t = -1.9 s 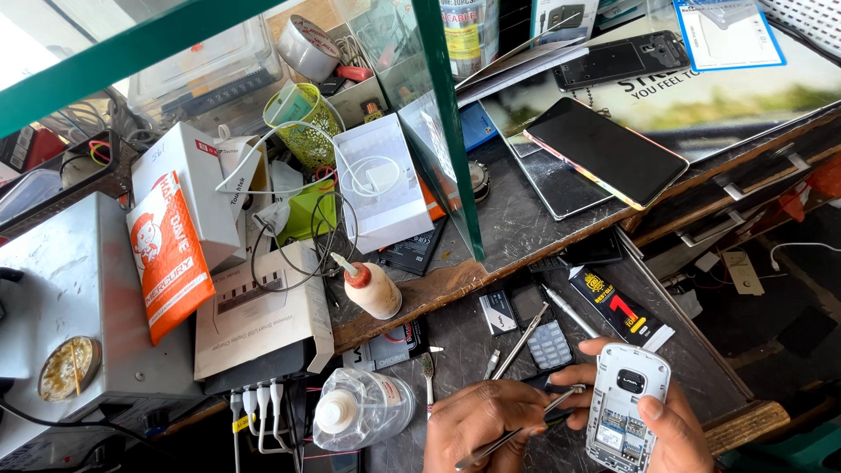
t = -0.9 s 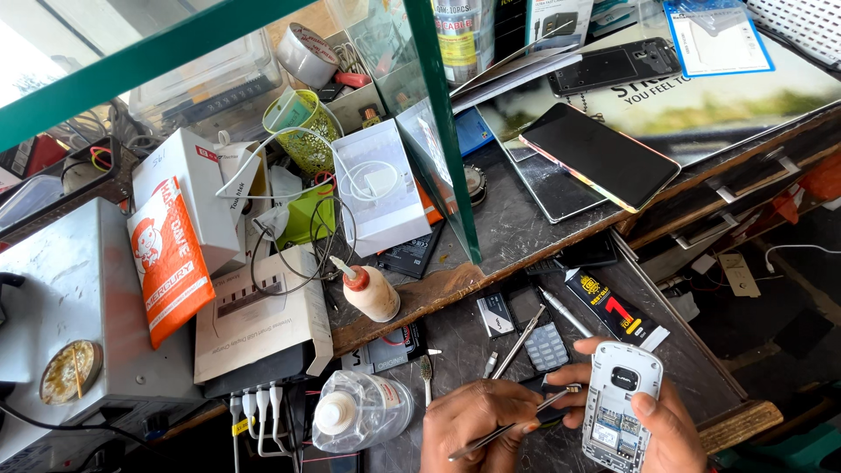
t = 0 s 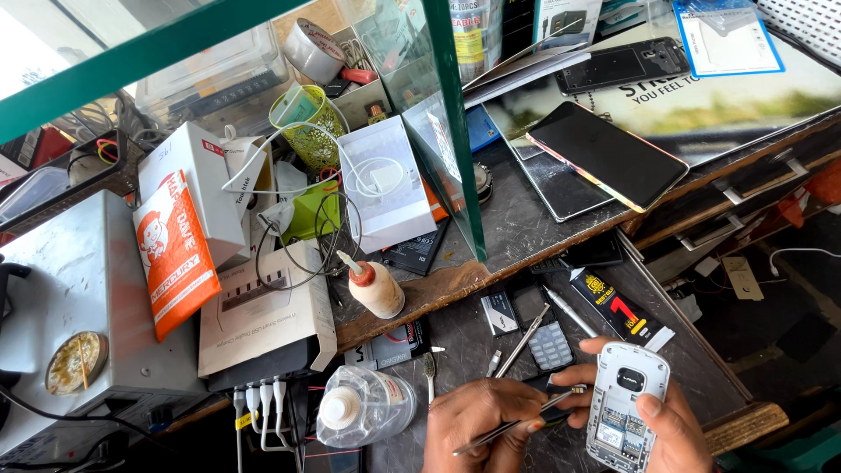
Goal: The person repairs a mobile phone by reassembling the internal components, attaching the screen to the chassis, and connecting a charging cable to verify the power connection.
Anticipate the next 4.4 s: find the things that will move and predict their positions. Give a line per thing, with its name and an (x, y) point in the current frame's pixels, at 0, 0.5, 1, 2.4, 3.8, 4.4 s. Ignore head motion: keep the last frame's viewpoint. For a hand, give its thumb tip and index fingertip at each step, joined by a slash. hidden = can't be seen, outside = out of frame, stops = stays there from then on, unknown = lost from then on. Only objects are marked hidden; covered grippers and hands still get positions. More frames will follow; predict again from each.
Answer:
metal tweezers: (514, 422) (518, 429) (518, 428) (521, 433) (537, 436) (534, 436)
left hand: (547, 417)/(528, 417) (553, 424)/(536, 420) (553, 422)/(535, 419) (554, 423)/(535, 420) (554, 437)/(541, 431) (551, 434)/(542, 428)

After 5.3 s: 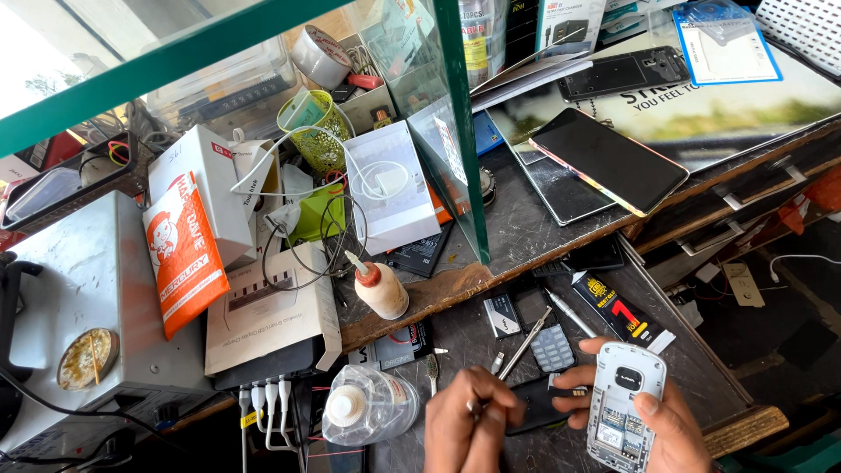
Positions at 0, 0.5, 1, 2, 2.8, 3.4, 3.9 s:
white phone with open back: (626, 407) (648, 430) (624, 409) (582, 420) (590, 416) (597, 400) (604, 400)
metal tweezers: (474, 407) (523, 390) (484, 377) hidden hidden (582, 471) (589, 470)
black and white phone battery: hidden (572, 444) (554, 405) hidden (604, 437) (606, 419) (609, 419)
left hand: (496, 407)/(501, 401) (560, 409)/(566, 400) (538, 396)/(534, 378) (583, 433)/(593, 422) (599, 453)/(592, 418) (591, 441)/(585, 400) outside/(594, 389)
right hand: (643, 386)/(592, 348) (696, 414)/(606, 379) (646, 371)/(583, 352) (608, 377)/(551, 376) (617, 361)/(559, 368) (629, 350)/(559, 351) (647, 356)/(562, 354)

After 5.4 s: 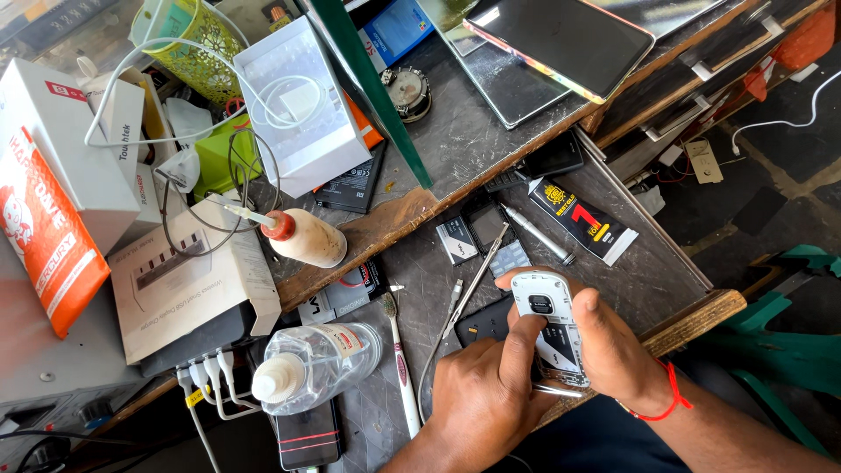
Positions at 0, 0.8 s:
right hand: (593, 288)/(507, 285) (581, 254)/(505, 281)

